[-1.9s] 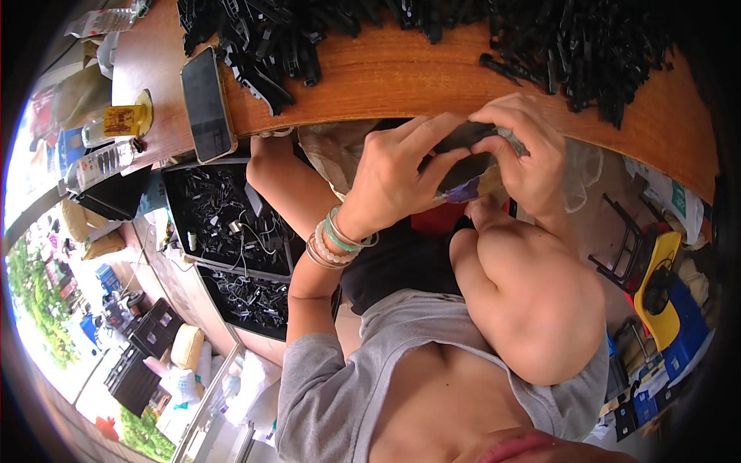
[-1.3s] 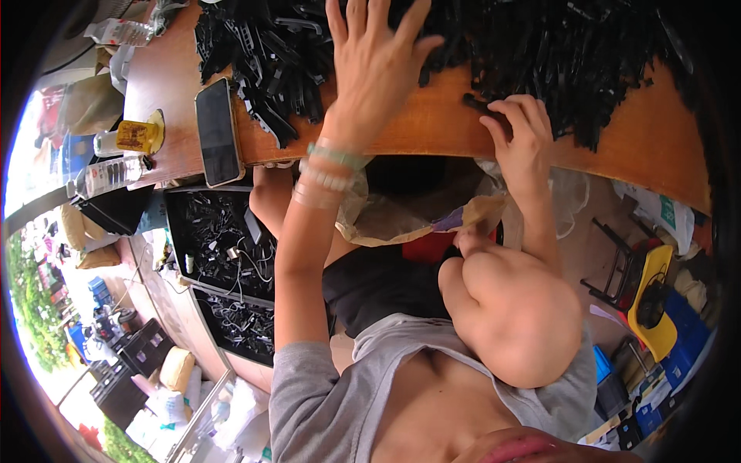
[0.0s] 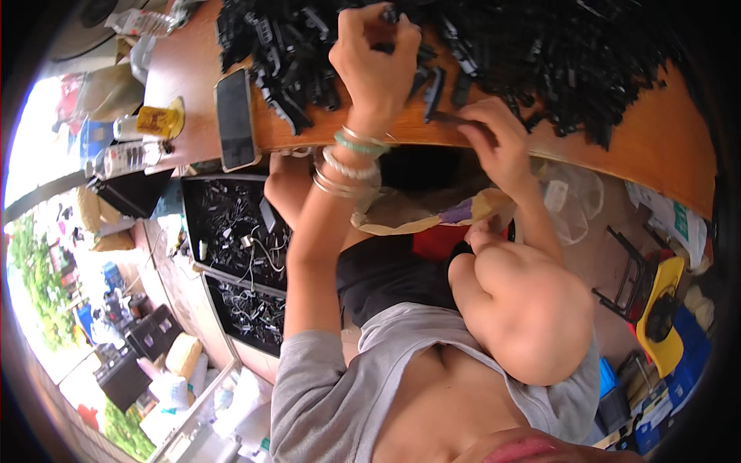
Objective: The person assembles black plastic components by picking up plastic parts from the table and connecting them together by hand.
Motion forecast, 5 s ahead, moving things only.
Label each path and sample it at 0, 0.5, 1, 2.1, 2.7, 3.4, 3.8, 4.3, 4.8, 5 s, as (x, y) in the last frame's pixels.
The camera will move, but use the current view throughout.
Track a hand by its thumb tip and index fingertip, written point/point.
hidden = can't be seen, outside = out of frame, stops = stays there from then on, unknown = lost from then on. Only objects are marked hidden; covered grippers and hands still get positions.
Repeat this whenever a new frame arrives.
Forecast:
thin black plastic lever: (454, 119) (447, 166) (460, 162) hidden hidden hidden hidden hidden hidden hidden
black plastic housing: (388, 23) (441, 148) (447, 152) (458, 165) hidden hidden hidden hidden hidden hidden
black plastic housing: (434, 94) (434, 94) (434, 94) (434, 94) (438, 79) (473, 120) (471, 140) (469, 154) hidden hidden
thin black plastic lever: hidden (516, 120) (516, 120) (516, 120) (525, 121) (491, 137) (491, 148) hidden hidden hidden
black plastic housing: (462, 88) (462, 88) (462, 88) (462, 88) (462, 88) (462, 88) (462, 88) (462, 88) (466, 98) (478, 114)
thin black plastic lever: hidden hidden hidden hidden hidden hidden hidden (535, 123) (527, 125) (516, 116)
left hand: (408, 21)/(397, 14) (431, 144)/(434, 133) (454, 173)/(451, 142) (454, 182)/(454, 149) (426, 114)/(445, 93) (454, 122)/(463, 117) (458, 160)/(463, 130) (455, 167)/(461, 146) (445, 94)/(466, 77) (450, 109)/(464, 100)
right hand: (464, 125)/(468, 115) (463, 162)/(455, 147) (466, 165)/(470, 149) (469, 167)/(466, 146) (508, 114)/(518, 105) (483, 142)/(484, 131) (478, 148)/(487, 126) (475, 159)/(482, 133) (538, 133)/(531, 119) (525, 121)/(522, 110)

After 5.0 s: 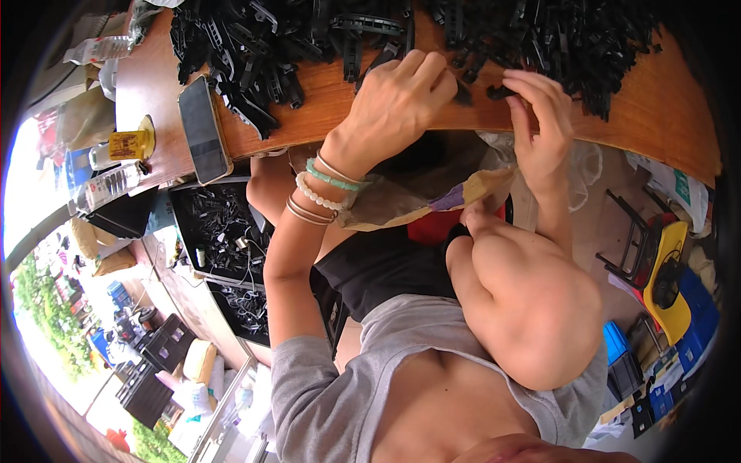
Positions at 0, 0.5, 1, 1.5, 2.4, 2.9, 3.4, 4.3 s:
black plastic housing: (459, 90) (456, 115) (453, 123) (449, 140) hidden hidden hidden hidden
thin black plastic lever: (502, 91) (474, 132) hidden hidden hidden hidden hidden hidden
black plastic housing: (380, 64) (380, 64) (380, 64) (380, 64) (386, 77) (439, 114) (449, 136) hidden
thin black plastic lever: hidden hidden (472, 67) (472, 67) (477, 71) (464, 129) (470, 142) hidden
left hand: (427, 89)/(441, 78) (443, 97)/(455, 96) (447, 155)/(444, 115) (441, 155)/(448, 118) (389, 94)/(379, 88) (439, 127)/(437, 103) (443, 150)/(447, 119) (368, 26)/(372, 3)
right hand: (513, 95)/(508, 83) (474, 133)/(475, 119) (469, 140)/(468, 121) (477, 135)/(462, 114) (487, 74)/(485, 64) (459, 132)/(459, 115) (458, 138)/(466, 108) (474, 54)/(470, 48)

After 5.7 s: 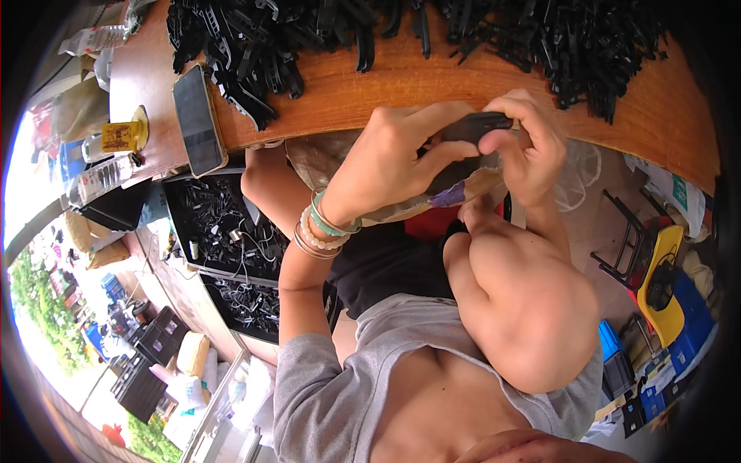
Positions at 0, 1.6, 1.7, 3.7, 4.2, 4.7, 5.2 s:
black plastic housing: hidden hidden hidden (454, 105) (463, 127) hidden hidden
black plastic housing: hidden hidden hidden (375, 46) (375, 46) (375, 46) (371, 63)
left hand: (462, 149)/(468, 115) (466, 137)/(466, 101) (466, 137)/(466, 101) (451, 117)/(456, 94) (450, 144)/(455, 111) (396, 75)/(392, 58) (382, 73)/(374, 65)
right hand: (467, 138)/(484, 105) (481, 120)/(489, 93) (481, 119)/(490, 93) (474, 124)/(471, 109) (473, 131)/(472, 106) (480, 96)/(480, 73) (504, 50)/(508, 31)

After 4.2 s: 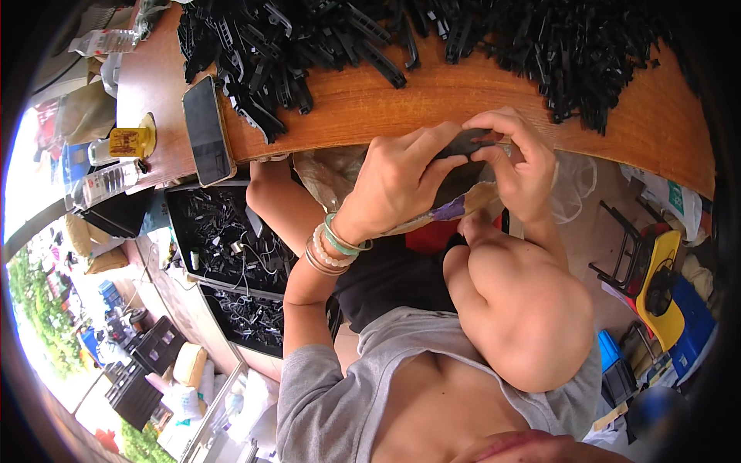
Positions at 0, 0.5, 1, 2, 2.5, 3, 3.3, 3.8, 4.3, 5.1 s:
black plastic housing: (383, 65) (383, 65) (379, 81) (464, 138) (457, 143) hidden hidden hidden hidden hidden
thin black plastic lever: hidden hidden (508, 57) (480, 145) hidden hidden hidden hidden hidden hidden
black plastic housing: hidden hidden hidden hidden hidden hidden hidden (436, 76) (404, 62) (467, 145)
thin black plastic lever: hidden hidden hidden hidden hidden hidden hidden (482, 81) (499, 71) (491, 144)
left hand: (452, 159)/(457, 127) (401, 93)/(397, 77) (388, 91)/(381, 83) (451, 153)/(456, 121) (452, 164)/(443, 136) (469, 9)/outside (452, 50)/(451, 18) (425, 89)/(417, 80) (401, 76)/(395, 68) (456, 161)/(463, 124)
right hand: (473, 146)/(472, 123) (479, 113)/(480, 91) (501, 68)/(506, 51) (476, 142)/(477, 111) (466, 155)/(460, 128) outside (468, 16)/outside (469, 71)/(471, 56) (497, 75)/(498, 59) (474, 151)/(478, 120)

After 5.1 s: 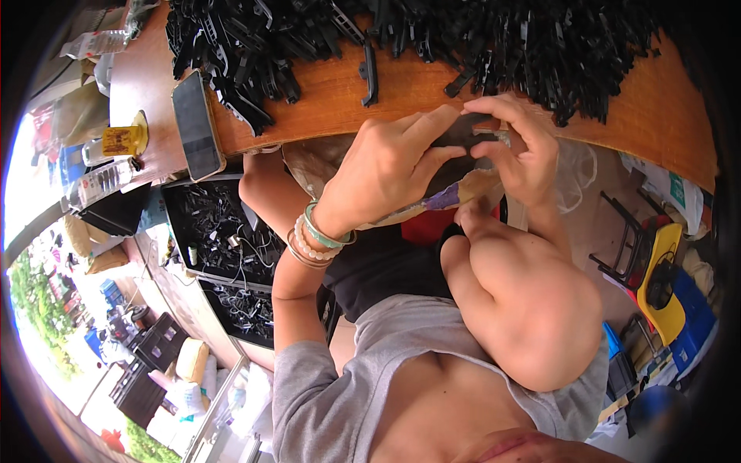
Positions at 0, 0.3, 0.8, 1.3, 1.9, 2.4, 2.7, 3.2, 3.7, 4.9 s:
black plastic housing: (369, 74) (369, 74) (370, 67) (408, 82) (446, 125) (412, 151) hidden hidden hidden hidden
thin black plastic lever: (459, 83) (459, 83) (450, 82) (439, 108) (468, 132) hidden hidden hidden hidden hidden
black plastic housing: hidden hidden hidden hidden hidden hidden hidden (393, 21) (444, 108) (456, 129)
thin black plastic lever: hidden hidden hidden hidden (453, 71) (453, 71) (458, 72) (466, 88) (469, 119) hidden
left hand: (450, 148)/(456, 109) (455, 152)/(455, 114) (368, 94)/(376, 80) (397, 94)/(408, 79) (431, 142)/(437, 106) (413, 146)/(418, 122) outside (413, 31)/(398, 25) (451, 133)/(447, 95) (443, 150)/(447, 114)
right hand: (468, 137)/(472, 105) (472, 134)/(474, 106) (462, 88)/(446, 74) (457, 100)/(448, 84) (461, 135)/(458, 97) (443, 157)/(439, 129) (456, 76)/(459, 67) (467, 98)/(475, 83) (461, 121)/(470, 106) (471, 132)/(469, 104)

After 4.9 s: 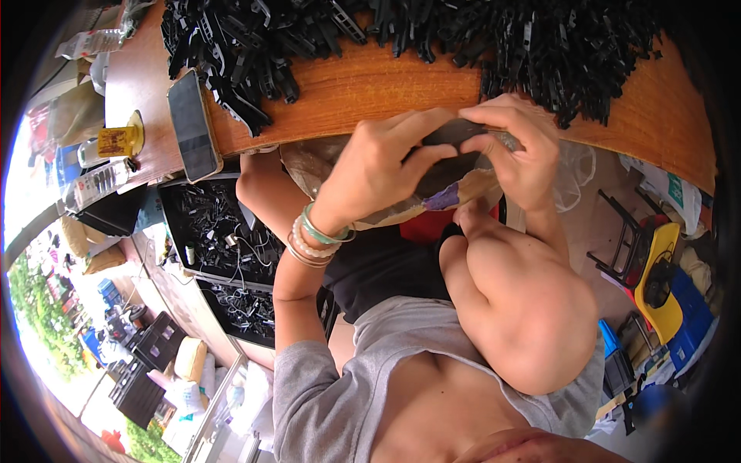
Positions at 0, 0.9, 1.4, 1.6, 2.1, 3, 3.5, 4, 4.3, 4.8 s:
black plastic housing: hidden (398, 31) (441, 94) (446, 102) (452, 124) hidden hidden hidden hidden hidden
thin black plastic lever: hidden (487, 67) (440, 119) (474, 117) hidden hidden hidden hidden hidden hidden
black plastic housing: hidden hidden hidden hidden hidden (413, 48) (435, 83) (449, 121) (438, 138) hidden
thin black plastic lever: hidden hidden hidden hidden hidden (461, 30) (468, 101) (478, 119) hidden hidden
left hand: (441, 153)/(445, 116) (414, 46)/(397, 20) (419, 78)/(436, 74) (448, 117)/(450, 90) (447, 141)/(449, 105) (419, 61)/(392, 53) (432, 114)/(429, 85) (440, 141)/(441, 101) (429, 158)/(431, 121) (414, 31)/(404, 15)
right hand: (469, 134)/(467, 107) (478, 74)/(478, 58) (466, 113)/(461, 103) (467, 113)/(465, 103) (474, 125)/(463, 101) (460, 27)/(450, 13) (451, 113)/(454, 93) (458, 133)/(463, 98) (452, 151)/(451, 114) outside

